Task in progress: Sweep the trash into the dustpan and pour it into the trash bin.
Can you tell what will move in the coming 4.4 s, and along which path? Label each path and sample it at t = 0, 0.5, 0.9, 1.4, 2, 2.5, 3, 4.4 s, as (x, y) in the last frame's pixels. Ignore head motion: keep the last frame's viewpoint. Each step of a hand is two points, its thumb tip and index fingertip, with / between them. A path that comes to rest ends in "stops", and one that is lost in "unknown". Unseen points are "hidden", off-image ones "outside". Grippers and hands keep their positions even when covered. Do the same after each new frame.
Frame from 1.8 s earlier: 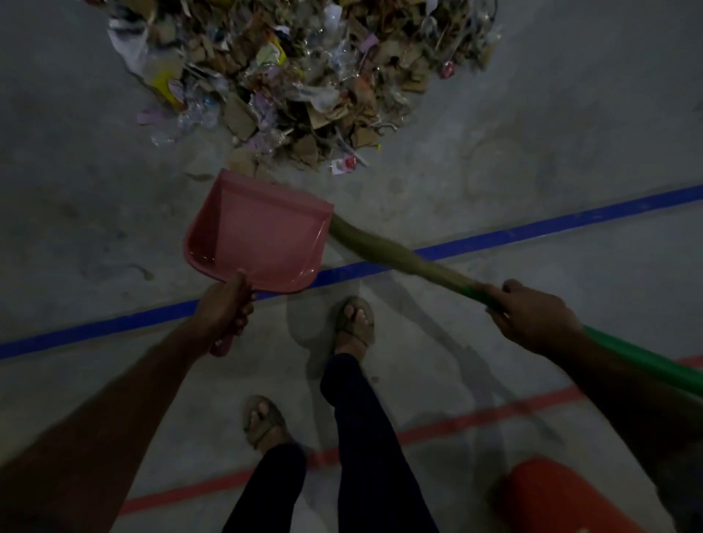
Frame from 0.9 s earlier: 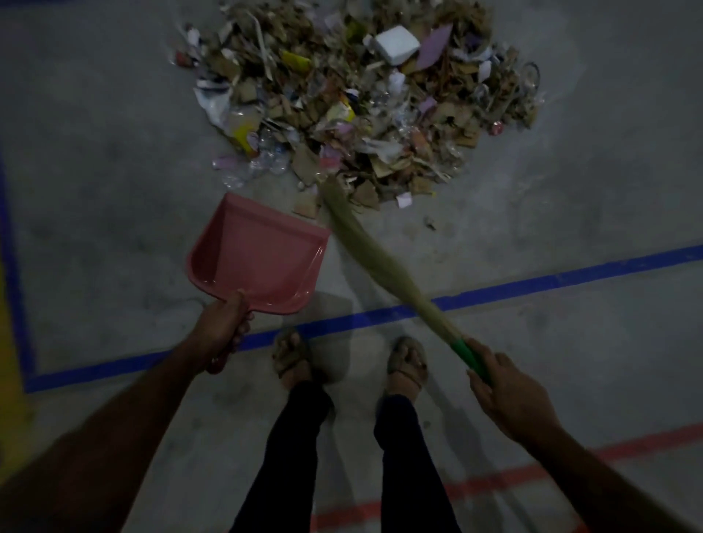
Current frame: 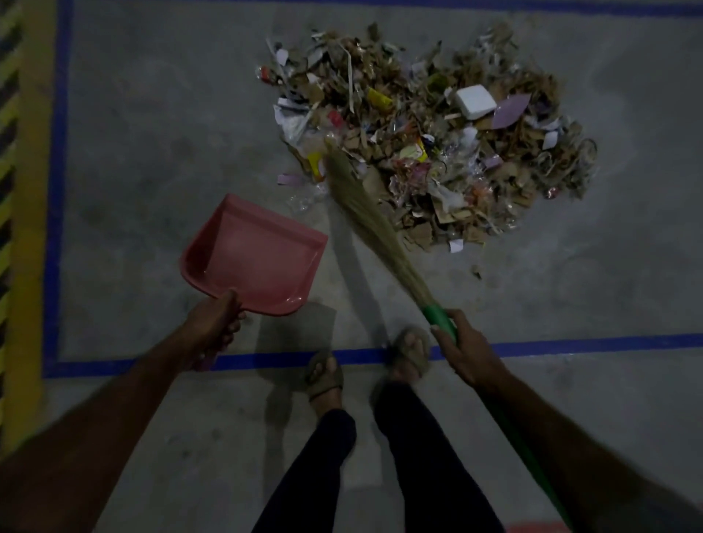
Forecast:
red plastic dustpan: (256, 258) (277, 226) (286, 195) (234, 195) (249, 179) (288, 171) (343, 202) (390, 205)
grass broom with green handle: (409, 277) (423, 219) (424, 196) (383, 195) (376, 206) (413, 209) (484, 190) (501, 248)
pile of cardboard and plastic scraps: (431, 134) (437, 116) (443, 102) (423, 96) (410, 91) (425, 83) (427, 111) (435, 145)
left hand: (233, 287)/(244, 316) (256, 255)/(266, 280) (265, 222)/(275, 249) (207, 221)/(214, 246) (215, 195)/(216, 224) (260, 191)/(264, 211) (323, 208)/(317, 229) (375, 207)/(369, 223)
right hand: (433, 327)/(439, 319) (441, 266)/(449, 241) (449, 249)/(457, 220) (402, 250)/(413, 227) (398, 261)/(408, 234) (427, 285)/(442, 257) (489, 249)/(505, 226) (517, 308)/(523, 283)

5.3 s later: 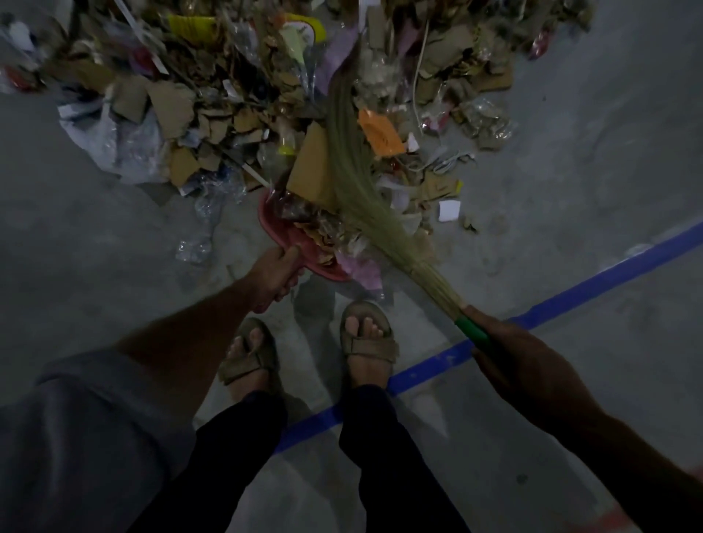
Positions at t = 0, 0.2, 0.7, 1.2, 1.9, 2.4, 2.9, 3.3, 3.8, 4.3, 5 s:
red plastic dustpan: (311, 231) (309, 237) (214, 226) hidden hidden hidden hidden hidden hidden outside outside
grass broom with green handle: (406, 255) (407, 260) (403, 299) hidden hidden hidden hidden hidden hidden outside outside
pile of cardboard and plastic scraps: (302, 93) (297, 95) (270, 86) stops
left hand: (297, 243)/(300, 272) (298, 248)/(303, 278) (203, 263)/(224, 329) unknown
right hand: (476, 356)/(472, 302) (478, 370)/(475, 313) outside/(645, 527) unknown

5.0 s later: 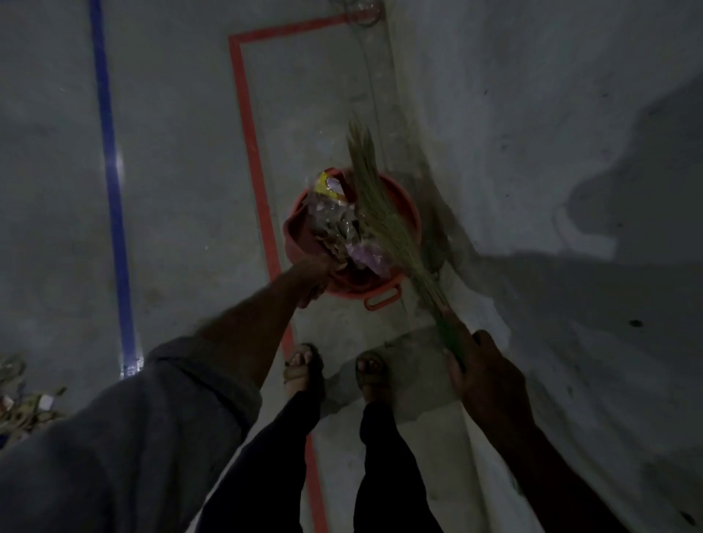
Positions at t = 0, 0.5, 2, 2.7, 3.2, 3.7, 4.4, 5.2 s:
red plastic dustpan: (327, 236) (324, 273) outside outside outside outside outside outside
grass broom with green handle: (410, 262) (412, 292) outside outside outside outside outside outside
pile of cardboard and plastic scraps: (22, 404) (22, 404) (22, 404) (22, 404) (22, 404) (22, 404) outside outside
left hand: (333, 260)/(323, 279) (313, 292)/(316, 315) outside outside outside outside outside outside
right hand: (449, 357)/(454, 316) (461, 403)/(466, 350) outside outside outside outside outside outside

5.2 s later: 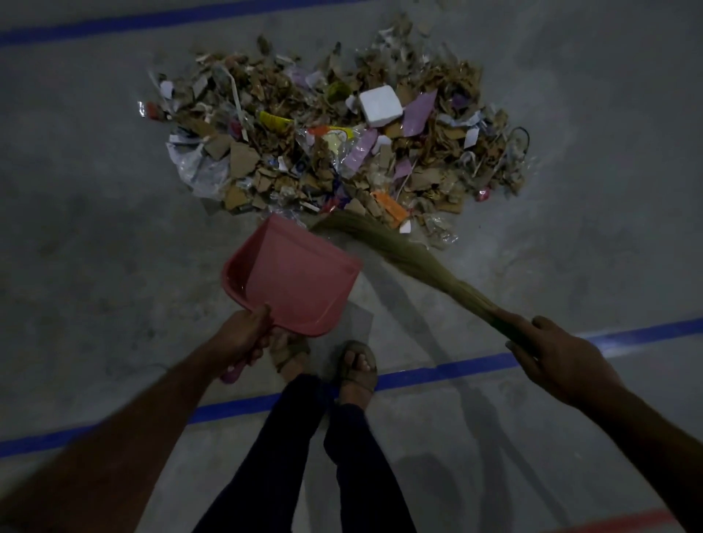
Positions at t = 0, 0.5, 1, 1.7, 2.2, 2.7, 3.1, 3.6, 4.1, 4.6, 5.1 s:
red plastic dustpan: (292, 277) (294, 275) (325, 254) (337, 240) (326, 229) (317, 234) (304, 214) hidden hidden hidden hidden
grass broom with green handle: (448, 282) (441, 263) (444, 245) (460, 272) (404, 202) (399, 254) (447, 269) hidden hidden hidden hidden
pile of cardboard and plastic scraps: (343, 137) (336, 138) (347, 159) (353, 148) (352, 155) (349, 141) (488, 340) stops
left hand: (268, 302)/(275, 334) (271, 295)/(275, 324) (306, 260)/(307, 280) (320, 254)/(326, 274) (310, 239)/(316, 261) (304, 245)/(313, 271) (288, 233)/(312, 284) unknown
right hand: (512, 344)/(502, 304) (492, 353)/(487, 310) (491, 291)/(479, 265) (510, 357)/(498, 320) (449, 248)/(438, 225) (478, 315)/(457, 281) (554, 450)/(556, 373) unknown

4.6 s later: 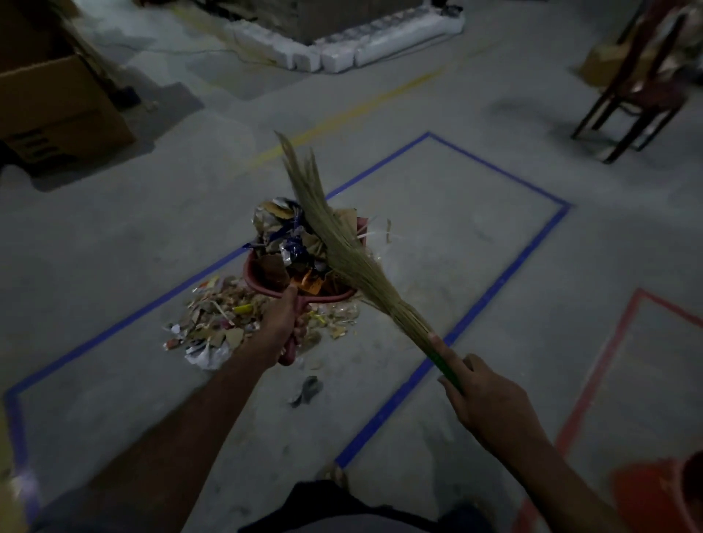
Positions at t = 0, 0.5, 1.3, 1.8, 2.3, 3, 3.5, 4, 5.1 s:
red plastic dustpan: (302, 267) (560, 346) outside outside outside outside outside outside (247, 480)
grass broom with green handle: (379, 289) (694, 428) outside outside outside outside outside outside (364, 406)
left hand: (293, 285)/(306, 311) (539, 366)/(548, 403) outside outside outside outside outside outside (247, 520)/outside
right hand: (443, 388)/(440, 330) outside outside outside outside outside outside outside (439, 467)/(423, 418)

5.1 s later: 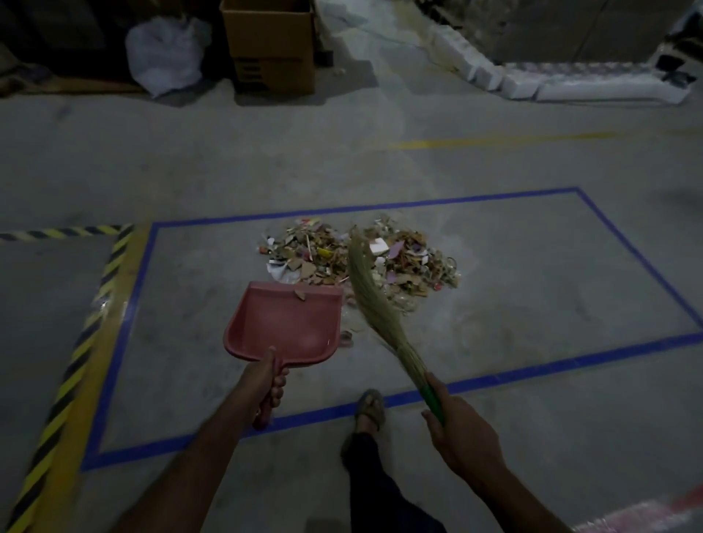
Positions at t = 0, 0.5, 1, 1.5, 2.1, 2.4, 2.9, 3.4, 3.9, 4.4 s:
red plastic dustpan: (287, 323) (294, 280) (298, 292) (280, 263) (277, 255) (284, 256) (272, 283) (297, 276) (308, 270) (314, 221)
grass broom with green handle: (392, 330) (356, 317) (377, 298) (362, 264) (327, 263) (350, 259) (345, 259) (349, 276) (333, 276) (342, 243)
pile of cardboard and plastic scraps: (357, 260) (357, 260) (355, 255) (338, 227) (344, 222) (340, 219) (341, 237) (343, 247) (344, 234) (356, 204)
left hand: (273, 347)/(286, 373) (284, 300)/(292, 310) (288, 303)/(293, 316) (269, 272)/(273, 284) (264, 261)/(268, 272) (271, 260)/(272, 271) (261, 284)/(259, 293) (288, 274)/(284, 283) (301, 272)/(299, 282) (305, 224)/(306, 238)
right hand: (425, 408)/(433, 367) (377, 343)/(373, 322) (390, 318)/(391, 305) (374, 297)/(379, 281) (341, 280)/(341, 271) (369, 282)/(370, 267) (356, 283)/(357, 270) (370, 294)/(366, 282) (352, 300)/(350, 281) (364, 281)/(363, 256)

